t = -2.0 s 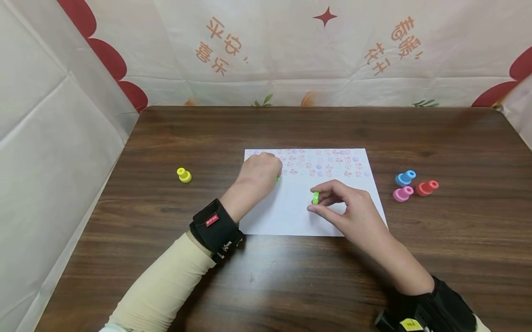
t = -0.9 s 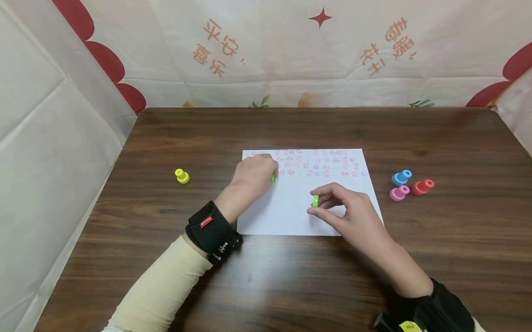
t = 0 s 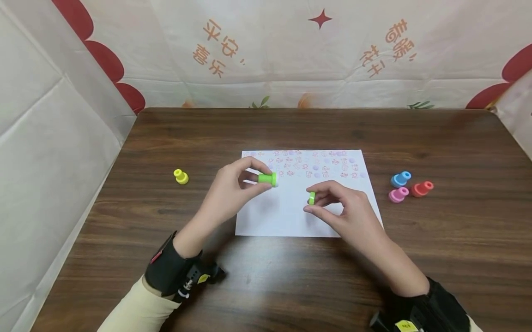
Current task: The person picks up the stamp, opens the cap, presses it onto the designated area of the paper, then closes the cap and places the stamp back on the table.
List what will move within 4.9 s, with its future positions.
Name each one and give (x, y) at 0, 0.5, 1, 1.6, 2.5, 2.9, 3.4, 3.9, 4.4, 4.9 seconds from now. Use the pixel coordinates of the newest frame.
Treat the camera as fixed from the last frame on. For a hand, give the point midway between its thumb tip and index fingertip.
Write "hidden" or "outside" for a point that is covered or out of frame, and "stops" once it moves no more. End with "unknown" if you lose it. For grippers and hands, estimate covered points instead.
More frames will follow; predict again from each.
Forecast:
green stamp: (268, 179) (281, 196) (287, 204) (289, 213) (297, 208) (317, 194) (364, 168) (420, 147) (446, 155) (452, 167)
green stamp cap: (312, 198) (301, 199) (298, 204) (300, 213) (307, 208) (325, 196) (363, 174) (409, 147) (435, 157) (440, 169)
left hand: (279, 181) (291, 198) (298, 207) (300, 217) (292, 210) (276, 199) (247, 180) (221, 166) (199, 160) (193, 165)
right hand: (315, 202) (304, 203) (301, 207) (301, 217) (307, 209) (324, 196) (368, 167) (423, 144) (453, 155) (461, 167)

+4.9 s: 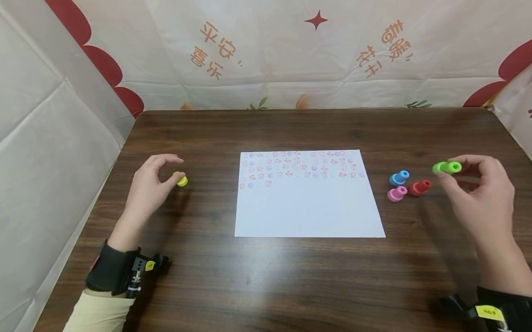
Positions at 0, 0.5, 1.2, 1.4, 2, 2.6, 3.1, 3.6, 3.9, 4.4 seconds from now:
green stamp: (448, 168) (449, 173) (441, 185) (438, 188) stops
green stamp cap: (436, 170) (437, 174) (432, 189) (430, 192) stops
yellow stamp: (182, 181) (182, 181) (179, 177) (179, 177) (179, 178) (180, 177) (184, 175) (192, 172) (198, 172) (216, 172)
yellow stamp cap: (183, 184) (183, 184) (183, 181) (184, 182) (182, 183) (184, 181) (190, 177) (198, 174) (205, 173) (225, 172)
left hand: (191, 168) (193, 172) (193, 177) (191, 177) (188, 176) (188, 174) (191, 173) (198, 172) (203, 171) (221, 174)
right hand: (457, 167) (461, 173) (452, 187) (451, 190) (455, 185) (475, 174) (480, 160) (462, 153) (433, 150) (393, 155)

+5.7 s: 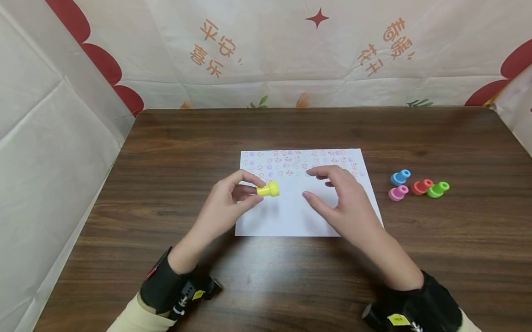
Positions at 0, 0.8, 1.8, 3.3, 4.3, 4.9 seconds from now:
yellow stamp: (268, 189) (278, 200) (260, 181) (278, 176) (280, 181) (281, 179)
yellow stamp cap: (276, 188) (287, 200) (314, 193) (320, 195) stops
left hand: (270, 193) (282, 202) (263, 182) (286, 175) stops
right hand: (315, 185) (293, 203) (321, 197) (327, 198) stops

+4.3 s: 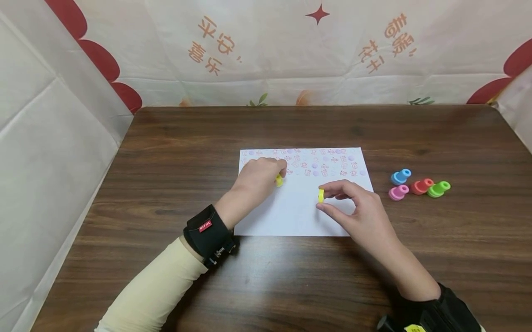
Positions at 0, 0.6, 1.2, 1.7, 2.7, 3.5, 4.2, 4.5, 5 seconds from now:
yellow stamp: (279, 181) (280, 178) (280, 179) (280, 168) (293, 200) (310, 198) (386, 168) (421, 172) (433, 185)
yellow stamp cap: (321, 196) (321, 194) (320, 198) (322, 197) (303, 201) (320, 201) (390, 177) (414, 178) (424, 189)
left hand: (286, 177) (287, 176) (287, 176) (291, 171) (301, 203) (292, 196) (253, 183) (248, 183) (247, 184)
right hand: (328, 199) (328, 197) (327, 201) (328, 200) (310, 205) (318, 201) (393, 174) (425, 175) (443, 188)

